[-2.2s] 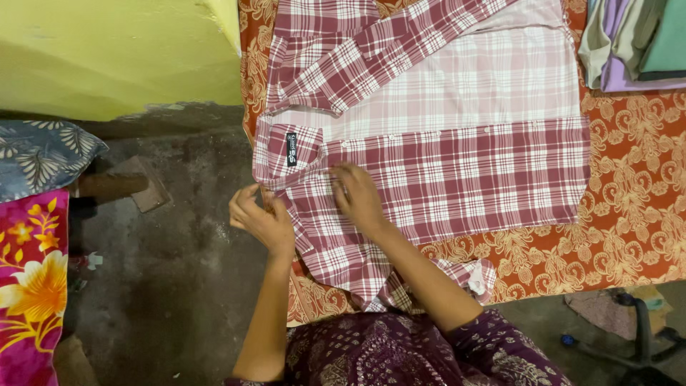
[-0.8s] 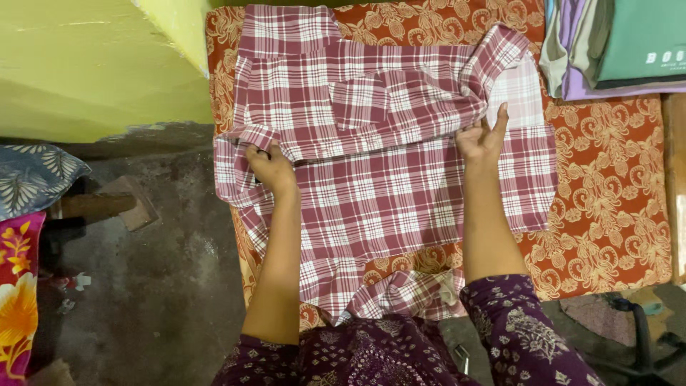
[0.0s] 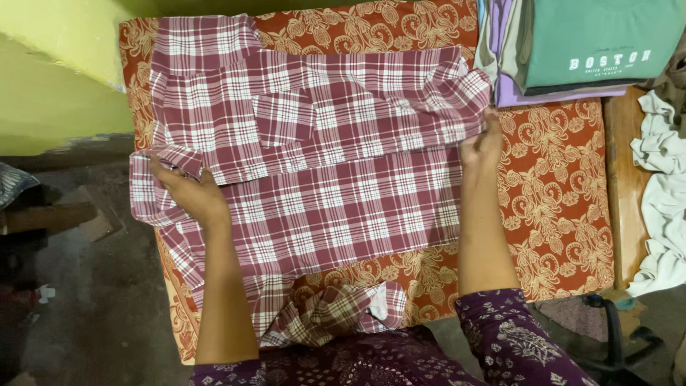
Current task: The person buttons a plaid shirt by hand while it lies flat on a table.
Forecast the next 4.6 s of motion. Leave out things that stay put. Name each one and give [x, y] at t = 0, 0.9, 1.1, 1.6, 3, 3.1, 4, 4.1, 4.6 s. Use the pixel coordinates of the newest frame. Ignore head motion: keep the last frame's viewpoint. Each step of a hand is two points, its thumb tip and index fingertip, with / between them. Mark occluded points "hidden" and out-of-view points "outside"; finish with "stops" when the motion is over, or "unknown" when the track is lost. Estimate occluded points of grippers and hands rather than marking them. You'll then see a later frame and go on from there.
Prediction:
left hand: [208, 171]/[149, 157] [217, 178]/[171, 148] [270, 130]/[256, 107] [353, 91]/[343, 58] [359, 106]/[351, 76] [364, 110]/[346, 82] [329, 136]/[299, 112] [313, 140]/[276, 118] [251, 156]/[223, 148]
right hand: [487, 110]/[487, 105] [493, 133]/[505, 115] [472, 81]/[470, 66] [454, 32]/[453, 27] [364, 97]/[374, 75] [362, 97]/[376, 75] [344, 138]/[361, 115] stops

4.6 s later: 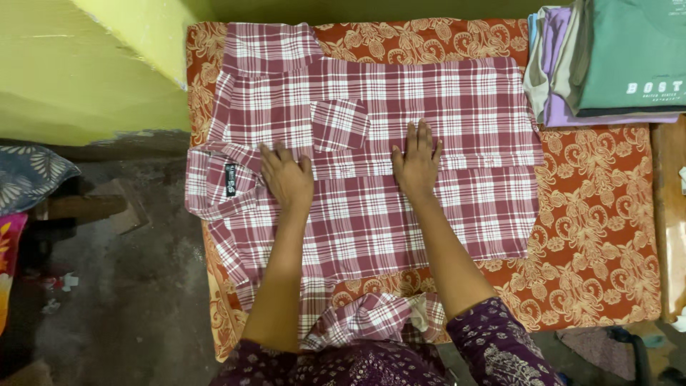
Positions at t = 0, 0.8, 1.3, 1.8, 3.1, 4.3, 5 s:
left hand: [305, 153]/[278, 143] [244, 117]/[225, 117] [236, 148]/[214, 140] [209, 150]/[212, 145] [283, 93]/[254, 72] [319, 145]/[282, 125] [362, 149]/[324, 128]
right hand: [397, 146]/[415, 124] [267, 144]/[251, 128] [262, 142]/[236, 140] [253, 148]/[224, 143] [301, 96]/[315, 64] [428, 141]/[450, 120] [441, 150]/[467, 125]

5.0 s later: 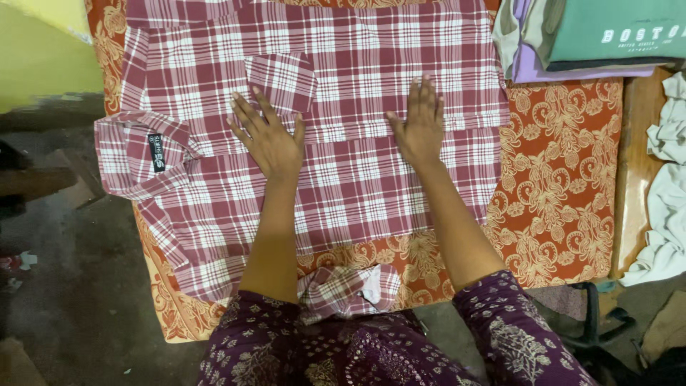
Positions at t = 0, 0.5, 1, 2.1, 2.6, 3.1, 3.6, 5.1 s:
left hand: [299, 111]/[253, 89] [315, 95]/[293, 63] [300, 31]/[271, 8] [312, 150]/[275, 129] [280, 175]/[241, 157] [269, 198]/[248, 177] [209, 221]/[168, 211] [202, 147]/[197, 146]
right hand: [388, 109]/[418, 79] [425, 84]/[433, 61] [404, 38]/[415, 7] [440, 133]/[453, 112] [409, 173]/[427, 146] [363, 182]/[372, 159] [299, 214]/[297, 189] [217, 139]/[214, 145]

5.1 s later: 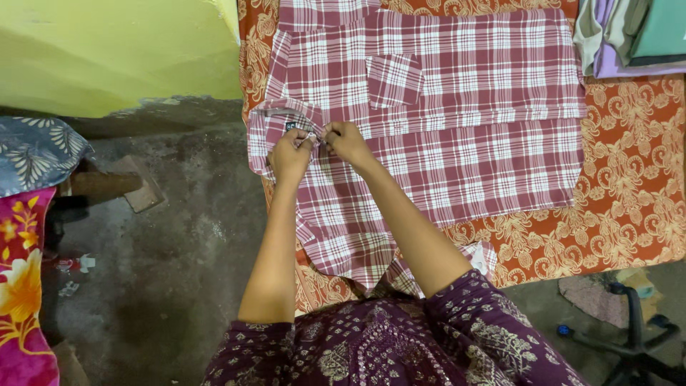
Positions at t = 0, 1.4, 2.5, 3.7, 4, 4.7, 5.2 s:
left hand: [314, 138]/[307, 138] [312, 139]/[308, 136] [311, 138]/[299, 131] [308, 139]/[297, 144] [318, 157]/[315, 157] [337, 141]/[335, 142] [340, 142]/[339, 142]
right hand: [325, 133]/[322, 138] [323, 137]/[320, 136] [317, 137]/[319, 133] [358, 145]/[352, 132] [351, 135]/[350, 131] [347, 129]/[345, 129] [345, 128]/[343, 127]

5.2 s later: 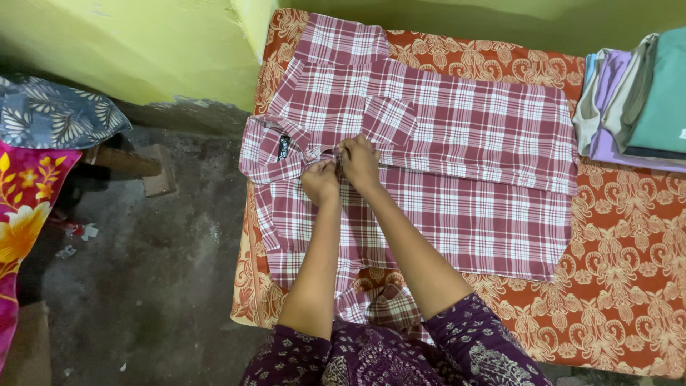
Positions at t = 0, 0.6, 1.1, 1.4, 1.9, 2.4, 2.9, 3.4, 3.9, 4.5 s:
right hand: [342, 150]/[341, 149] [340, 161]/[339, 156] [336, 164]/[340, 155] [339, 163]/[343, 154] [340, 163]/[343, 153] [340, 164]/[344, 157] [342, 162]/[343, 154] [339, 164]/[343, 157] [349, 182]/[343, 159] [388, 171]/[387, 159]

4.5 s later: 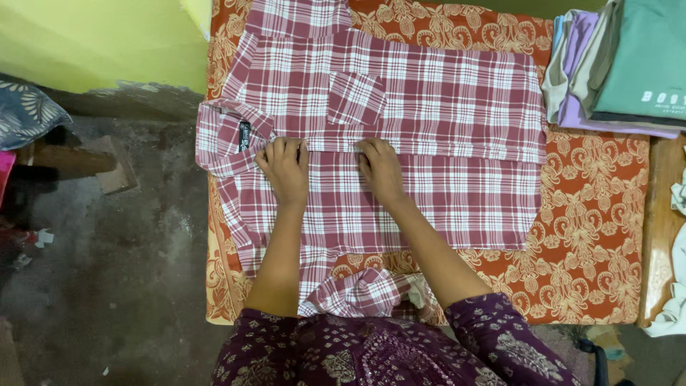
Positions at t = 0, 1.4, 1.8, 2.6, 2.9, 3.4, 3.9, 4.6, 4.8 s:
left hand: [306, 142]/[301, 143] [342, 147]/[342, 146] [341, 147]/[343, 145] [343, 168]/[328, 146] [342, 179]/[333, 155] [347, 162]/[332, 148] [348, 166]/[331, 148] [346, 153]/[330, 147] [345, 153]/[332, 149]
right hand: [361, 157]/[359, 144] [356, 141]/[353, 139] [355, 143]/[352, 140] [350, 155]/[350, 145] stops

